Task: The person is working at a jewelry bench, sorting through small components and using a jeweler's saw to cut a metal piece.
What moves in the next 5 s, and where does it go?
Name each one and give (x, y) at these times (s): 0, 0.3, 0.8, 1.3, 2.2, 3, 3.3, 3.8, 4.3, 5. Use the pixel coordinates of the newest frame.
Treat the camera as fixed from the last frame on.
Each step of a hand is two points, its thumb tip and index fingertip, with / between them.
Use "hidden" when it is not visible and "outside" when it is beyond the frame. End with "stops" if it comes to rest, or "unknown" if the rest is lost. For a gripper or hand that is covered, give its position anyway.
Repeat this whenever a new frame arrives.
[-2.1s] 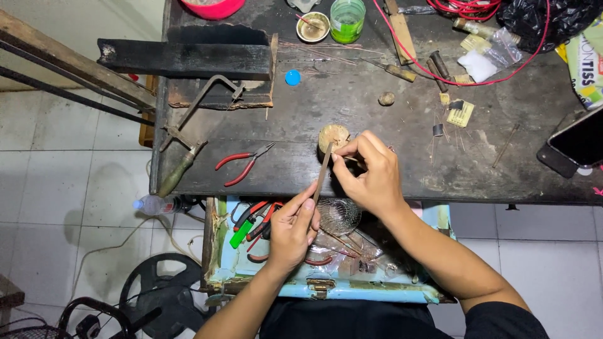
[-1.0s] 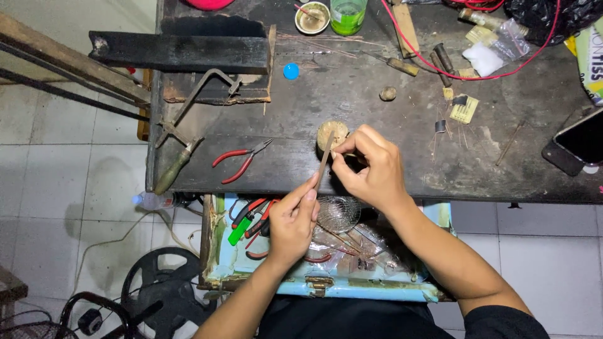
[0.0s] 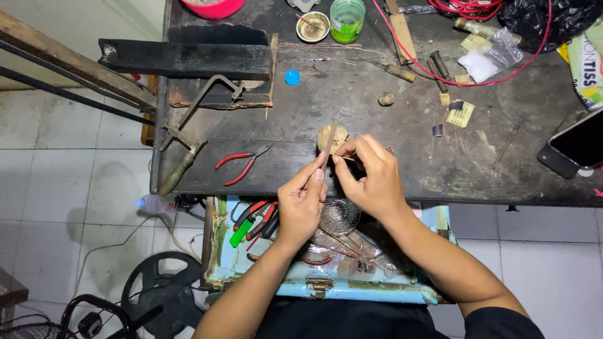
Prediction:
flat metal file: (326, 155) (325, 157) (326, 161) (328, 152) (317, 178) (323, 169) (322, 168) (324, 165) (321, 163) (324, 170)
left hand: (319, 173)/(323, 153) (320, 173)/(324, 153) (320, 177)/(324, 157) (320, 169)/(323, 149) (310, 195)/(314, 175) (318, 180)/(322, 160) (317, 180)/(322, 162) (319, 180)/(323, 161) (316, 178)/(320, 159) (317, 191)/(321, 171)

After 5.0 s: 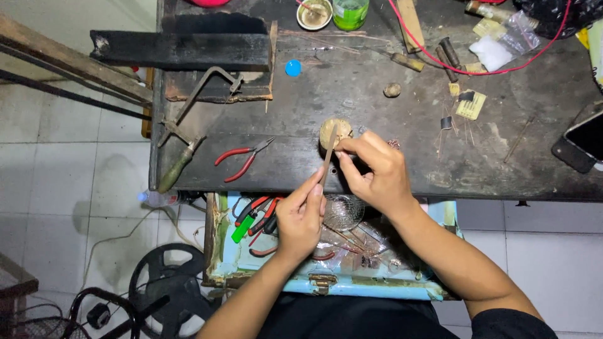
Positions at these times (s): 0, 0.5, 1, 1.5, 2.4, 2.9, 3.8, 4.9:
flat metal file: (326, 167) (327, 158) (325, 159) (328, 155) (315, 164) (316, 177) (323, 169) (325, 165)
left hand: (319, 188)/(323, 168) (321, 172)/(325, 152) (318, 179)/(322, 158) (321, 170)/(326, 152) (307, 181)/(313, 163) (311, 192)/(317, 176) (314, 189)/(319, 170) (320, 178)/(326, 160)

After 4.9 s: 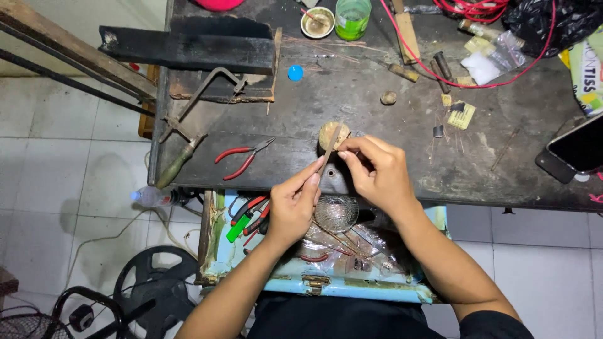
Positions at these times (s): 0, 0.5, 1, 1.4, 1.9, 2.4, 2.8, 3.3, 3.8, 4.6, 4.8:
flat metal file: (323, 165) (312, 170) (320, 164) (326, 159) (329, 157) (322, 174) (321, 161) (323, 145) (321, 146) (327, 166) (329, 142)
left hand: (318, 177)/(324, 160) (307, 190)/(313, 171) (315, 186)/(322, 170) (318, 181)/(328, 164) (320, 178)/(330, 161) (318, 190)/(325, 175) (316, 180)/(324, 165) (318, 167)/(326, 151) (318, 164)/(326, 148) (319, 184)/(328, 168) (320, 165)/(329, 147)

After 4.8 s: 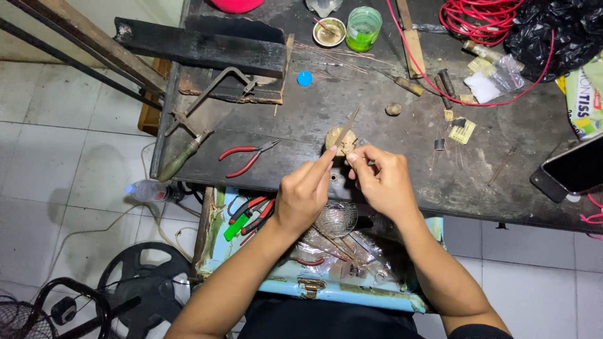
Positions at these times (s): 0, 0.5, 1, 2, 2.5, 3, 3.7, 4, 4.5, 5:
flat metal file: (335, 146) (329, 146) (340, 147) (339, 159) (320, 181) (323, 186) (327, 173) (326, 177) (324, 168) (328, 175)
tiny metal piece: (348, 154) (345, 161) (341, 183) (339, 187) (342, 157) (340, 155) (339, 154) (339, 155) (338, 178) (346, 181)
left hand: (325, 168)/(336, 152) (327, 155)/(335, 135) (338, 180)/(346, 172) (333, 182)/(343, 179) (312, 191)/(320, 178) (315, 203)/(320, 184) (320, 188)/(326, 172) (318, 195)/(323, 177) (329, 186)/(330, 172) (329, 202)/(333, 199)
right hand: (352, 157)/(348, 167) (350, 158)/(345, 170) (341, 187)/(332, 191) (340, 191)/(339, 195) (350, 159)/(347, 157) (347, 157)/(345, 160) (342, 156)/(342, 158) (342, 156)/(343, 156) (344, 178)/(344, 177) (357, 186)/(351, 183)

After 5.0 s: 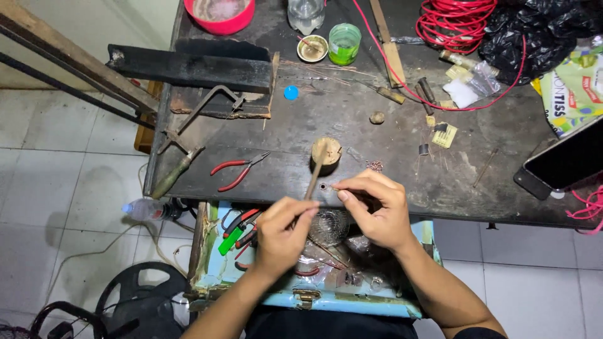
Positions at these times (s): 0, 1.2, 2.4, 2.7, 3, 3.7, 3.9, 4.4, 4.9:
flat metal file: (313, 183) (266, 187) (270, 178) stops
jeweler's saw: (188, 134) (188, 134) (195, 131) (287, 184) (350, 184) (344, 183) (345, 182) (343, 180) (338, 185)
tiny metal piece: (331, 187) (350, 159) (338, 162) stops
left hand: (317, 209)/(320, 206) (269, 190)/(265, 183) (200, 174)/(194, 166) (276, 223)/(281, 203) (312, 205)/(319, 186) stops
right hand: (342, 192)/(336, 190) (354, 162)/(352, 160) (344, 162)/(343, 162) stops

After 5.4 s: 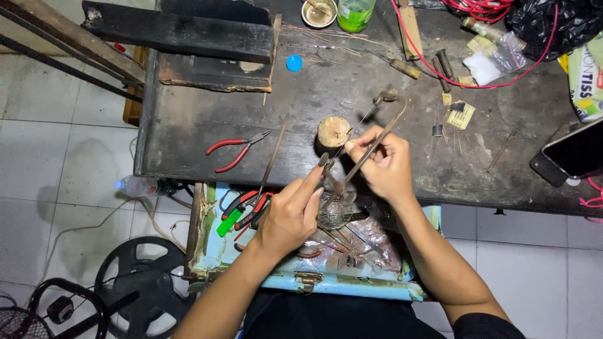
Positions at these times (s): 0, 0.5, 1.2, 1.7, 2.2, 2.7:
jeweler's saw: (350, 165) (337, 181) (340, 171) (344, 164) (345, 163) (342, 171)
left hand: (319, 194)/(324, 172) (313, 203)/(318, 179) (315, 200)/(321, 176) (319, 195)/(323, 171) (319, 196)/(325, 171) (313, 207)/(314, 179)

